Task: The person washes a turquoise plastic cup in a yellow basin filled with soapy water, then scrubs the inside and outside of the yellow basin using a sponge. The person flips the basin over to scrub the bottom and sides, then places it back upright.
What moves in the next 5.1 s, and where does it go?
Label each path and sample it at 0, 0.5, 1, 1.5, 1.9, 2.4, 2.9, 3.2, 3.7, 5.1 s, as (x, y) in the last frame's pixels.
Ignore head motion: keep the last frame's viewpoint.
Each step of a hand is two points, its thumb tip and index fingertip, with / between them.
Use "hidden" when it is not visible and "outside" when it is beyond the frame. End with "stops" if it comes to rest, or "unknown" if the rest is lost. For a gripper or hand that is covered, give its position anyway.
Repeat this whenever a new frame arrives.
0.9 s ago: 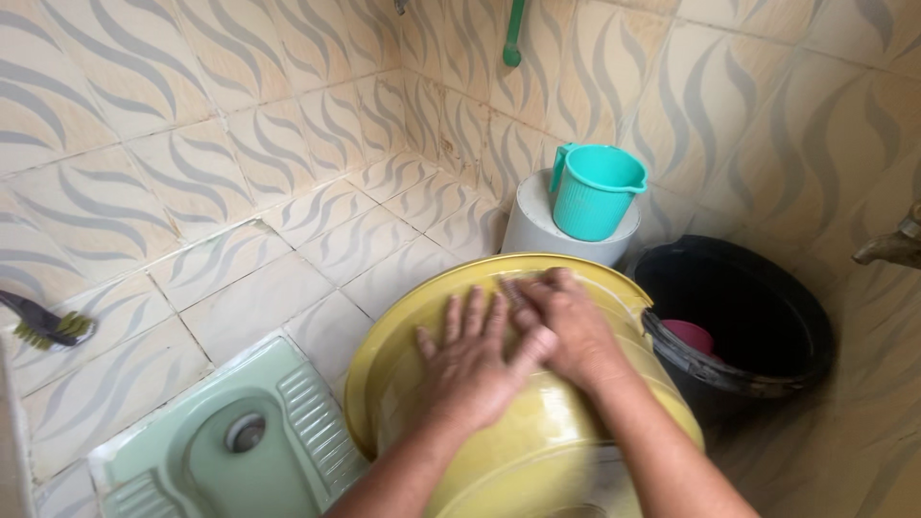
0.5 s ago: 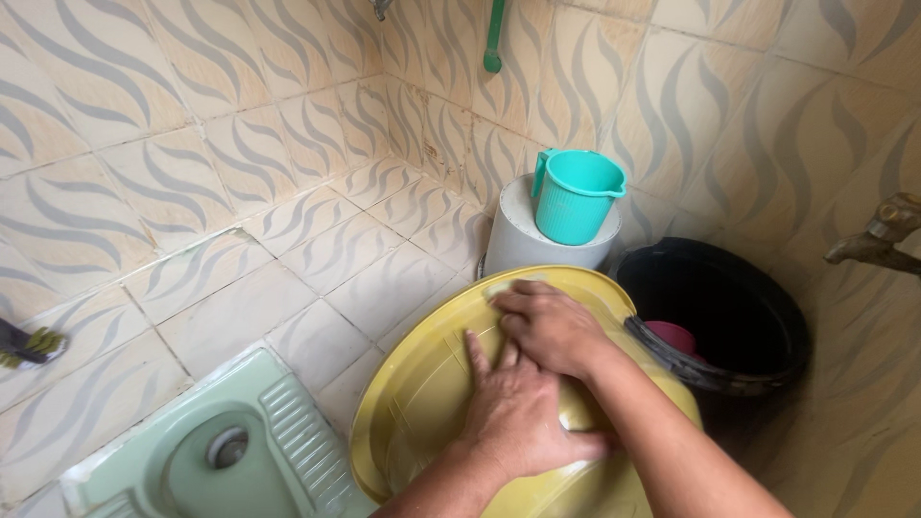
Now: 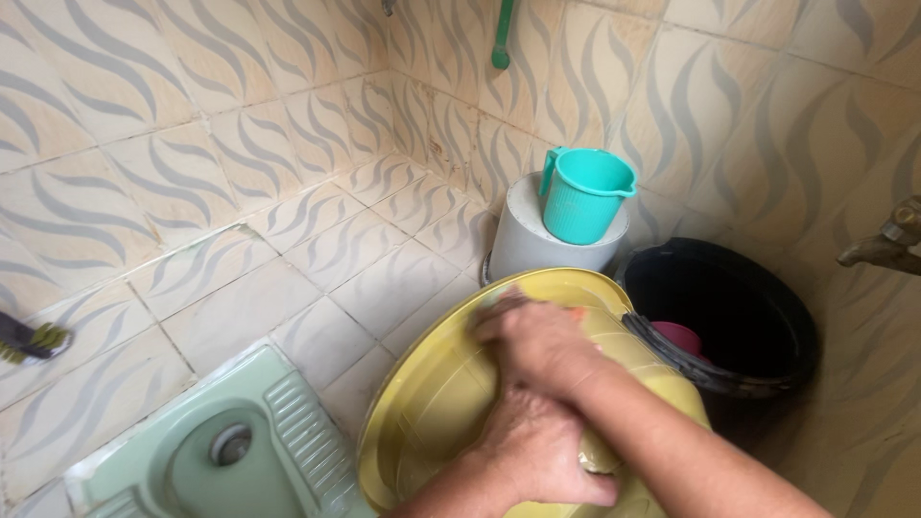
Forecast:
yellow plastic basin: (525, 410) (503, 408) (522, 390) (521, 387) (512, 386) (521, 387) (492, 362) (489, 431) (490, 470) (500, 443)
orange and green sponge: (525, 314) (572, 325) (566, 327) (583, 343) (637, 327) (562, 360) (609, 296) (580, 407) outside (564, 385)
left hand: (610, 493)/(601, 365) (546, 466)/(529, 337) (562, 444)/(545, 327) (571, 442)/(551, 330) (572, 443)/(556, 331) (569, 433)/(554, 321) (497, 416)/(483, 316) (481, 421)/(463, 354) (481, 436)/(452, 389) (490, 439)/(431, 381)
right hand: (517, 347)/(492, 324) (578, 360)/(574, 321) (586, 382)/(591, 334) (614, 381)/(613, 355) (628, 346)/(631, 338) (598, 382)/(599, 368) (599, 324)/(607, 300) (585, 400)/(592, 391) outside (557, 351)/(564, 369)

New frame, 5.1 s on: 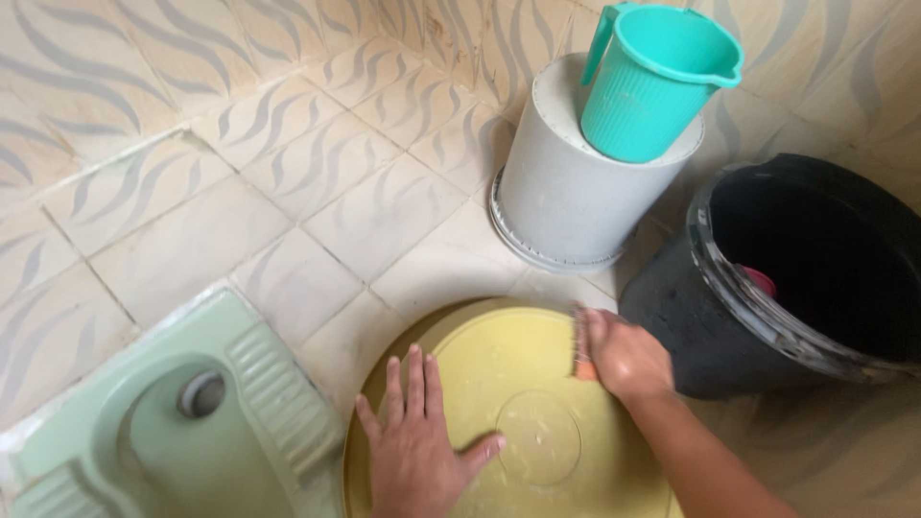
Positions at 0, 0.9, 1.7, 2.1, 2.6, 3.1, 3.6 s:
yellow plastic basin: (511, 424) (512, 429) (508, 410) (510, 405) (505, 402) (525, 390) (525, 390)
orange and green sponge: (587, 345) (469, 373) (443, 379) (587, 368) (471, 429) (517, 414) (517, 414)
black bucket: (777, 281) (777, 281) (777, 281) (777, 281) (777, 281) (777, 281) (733, 260)
left hand: (500, 446)/(418, 365) (453, 417)/(400, 363) (446, 402)/(396, 348) (439, 400)/(413, 362) (453, 433)/(421, 386) (511, 438)/(455, 386) (520, 440)/(464, 385)
right hand: (590, 317)/(595, 336) (471, 370)/(468, 325) (407, 415)/(388, 376) (570, 369)/(579, 323) (449, 446)/(455, 401) (817, 351)/(811, 373) (792, 311)/(782, 314)

